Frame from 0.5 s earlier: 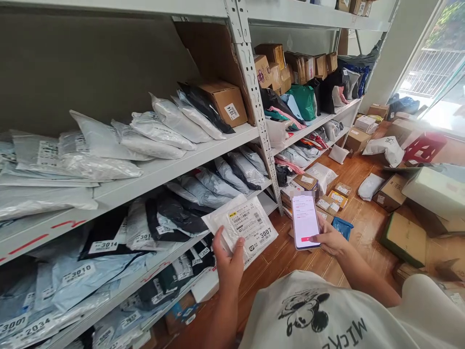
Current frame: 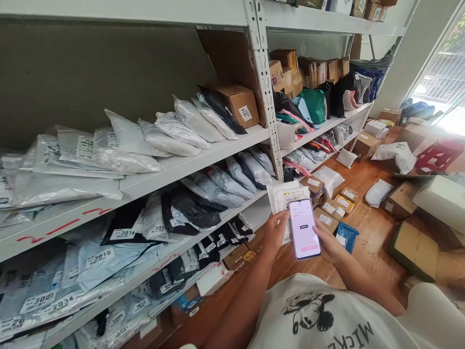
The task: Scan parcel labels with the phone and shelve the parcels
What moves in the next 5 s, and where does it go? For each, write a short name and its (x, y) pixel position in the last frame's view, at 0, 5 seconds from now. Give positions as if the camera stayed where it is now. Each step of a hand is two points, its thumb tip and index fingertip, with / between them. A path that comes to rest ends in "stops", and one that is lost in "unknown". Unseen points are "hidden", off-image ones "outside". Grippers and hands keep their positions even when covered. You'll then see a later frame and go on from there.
smartphone: (304, 229) (114, 302)
bunch of white labelled mailer parcels: (285, 204) (164, 252)
left hand: (289, 211)/(292, 213) (106, 277)/(111, 271)
right hand: (310, 229)/(301, 214) (175, 285)/(150, 293)

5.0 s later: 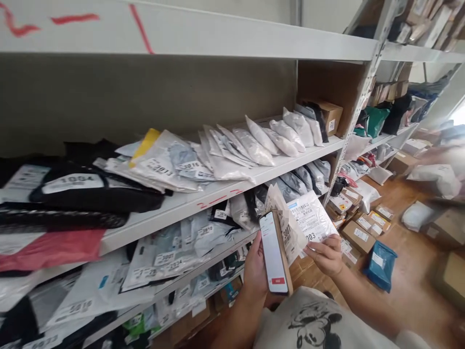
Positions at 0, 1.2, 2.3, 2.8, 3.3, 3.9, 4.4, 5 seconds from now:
smartphone: (275, 253) (350, 207) (362, 186) (367, 188) stops
bunch of white labelled mailer parcels: (302, 223) (371, 195) (376, 174) (381, 173) (382, 173) (383, 173) (383, 173) (379, 173)
left hand: (264, 234)/(270, 229) (345, 191)/(352, 189) (362, 170)/(363, 182) (369, 172)/(370, 185) unknown
right hand: (313, 250)/(300, 251) (394, 215)/(391, 213) (363, 192)/(386, 196) (364, 183)/(376, 171) (378, 191)/(388, 180) (375, 193)/(388, 181) (366, 186)/(379, 174) (360, 189)/(382, 181)

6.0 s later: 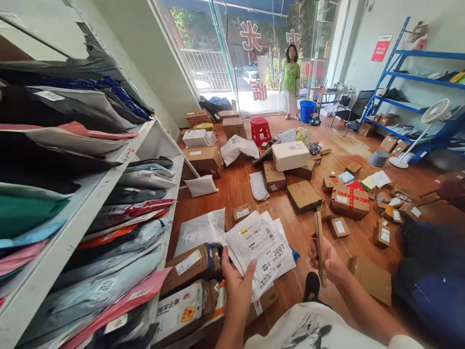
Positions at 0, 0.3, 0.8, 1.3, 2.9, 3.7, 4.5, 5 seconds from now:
smartphone: (320, 248) (346, 208) (347, 176) (335, 150) (342, 150) (339, 146) (334, 151) (335, 149)
bunch of white labelled mailer parcels: (259, 249) (331, 180) (344, 145) (325, 120) (332, 116) stops
left hand: (252, 255)/(226, 244) (308, 205)/(285, 195) (326, 171)/(314, 171) (318, 140)/(314, 147) (316, 138)/(307, 141) (319, 135)/(308, 139) (309, 143)/(311, 141) (310, 143)/(311, 140)
right hand: (327, 267)/(311, 240) (345, 207)/(341, 198) (341, 177)/(337, 180) (328, 151)/(326, 155) (341, 144)/(338, 149) (336, 142)/(334, 148) (330, 141)/(326, 149) (331, 139)/(326, 146)

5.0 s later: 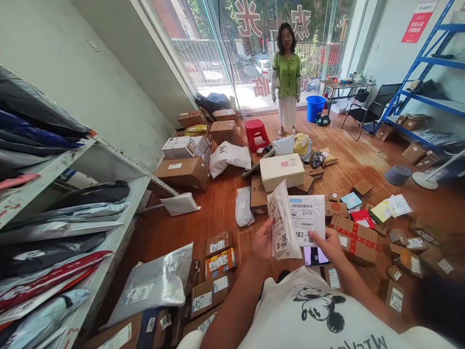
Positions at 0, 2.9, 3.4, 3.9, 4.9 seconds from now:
smartphone: (315, 255) hidden (292, 157) (306, 176) (311, 189)
bunch of white labelled mailer parcels: (296, 221) (299, 68) stops
left hand: (276, 220)/(280, 213) (276, 121)/(279, 120) (289, 147)/(300, 158) (297, 171)/(311, 171) (292, 192)/(313, 181)

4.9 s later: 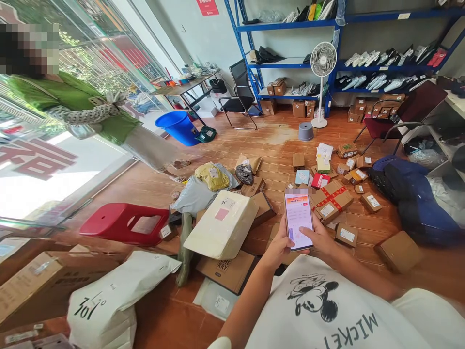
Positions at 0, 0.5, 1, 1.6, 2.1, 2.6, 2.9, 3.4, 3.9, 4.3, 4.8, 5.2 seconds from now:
smartphone: (299, 220) (297, 221) (296, 222) (291, 223) (289, 221) (290, 219) (288, 218) (288, 215) (289, 216) (285, 216) (282, 218) (286, 223)
left hand: (291, 247)/(287, 208) (288, 249)/(285, 209) (288, 250)/(286, 210) (282, 251)/(280, 210) (281, 249)/(284, 210) (282, 249)/(283, 208) (280, 247)/(280, 206) (280, 245)/(279, 206) (281, 245)/(278, 205) (279, 245)/(278, 206) (276, 246)/(272, 206) (283, 249)/(279, 210)
right hand: (298, 229)/(297, 212) (301, 234)/(296, 215) (300, 212)/(299, 216) (307, 226)/(302, 205) (304, 236)/(295, 211) (295, 232)/(287, 208) (298, 217)/(291, 206) (291, 218)/(289, 215) (295, 213)/(287, 206) (293, 224)/(285, 213) (285, 233)/(282, 214) (289, 207)/(289, 214)

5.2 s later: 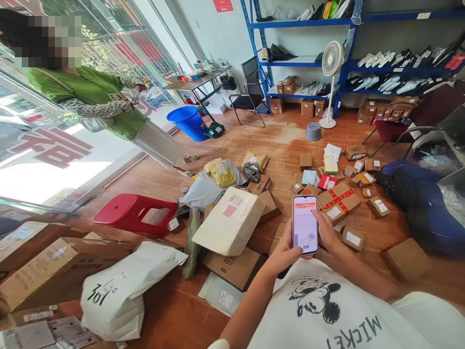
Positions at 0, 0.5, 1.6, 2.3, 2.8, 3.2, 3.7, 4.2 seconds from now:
smartphone: (305, 225) (306, 227) (296, 226) (289, 223) (288, 223) (285, 224) stops
left hand: (303, 252)/(296, 211) (298, 258)/(296, 213) (290, 256)/(285, 212) (284, 254)/(280, 210) (283, 255)/(277, 209) (280, 256)/(279, 212) (282, 256)/(277, 212) (278, 254)/(276, 212)
right hand: (310, 210)/(307, 216) (314, 211)/(306, 216) (315, 243)/(306, 217) (314, 247)/(295, 232) (300, 244)/(287, 220) (297, 230)/(295, 206) (283, 208)/(286, 206) unknown

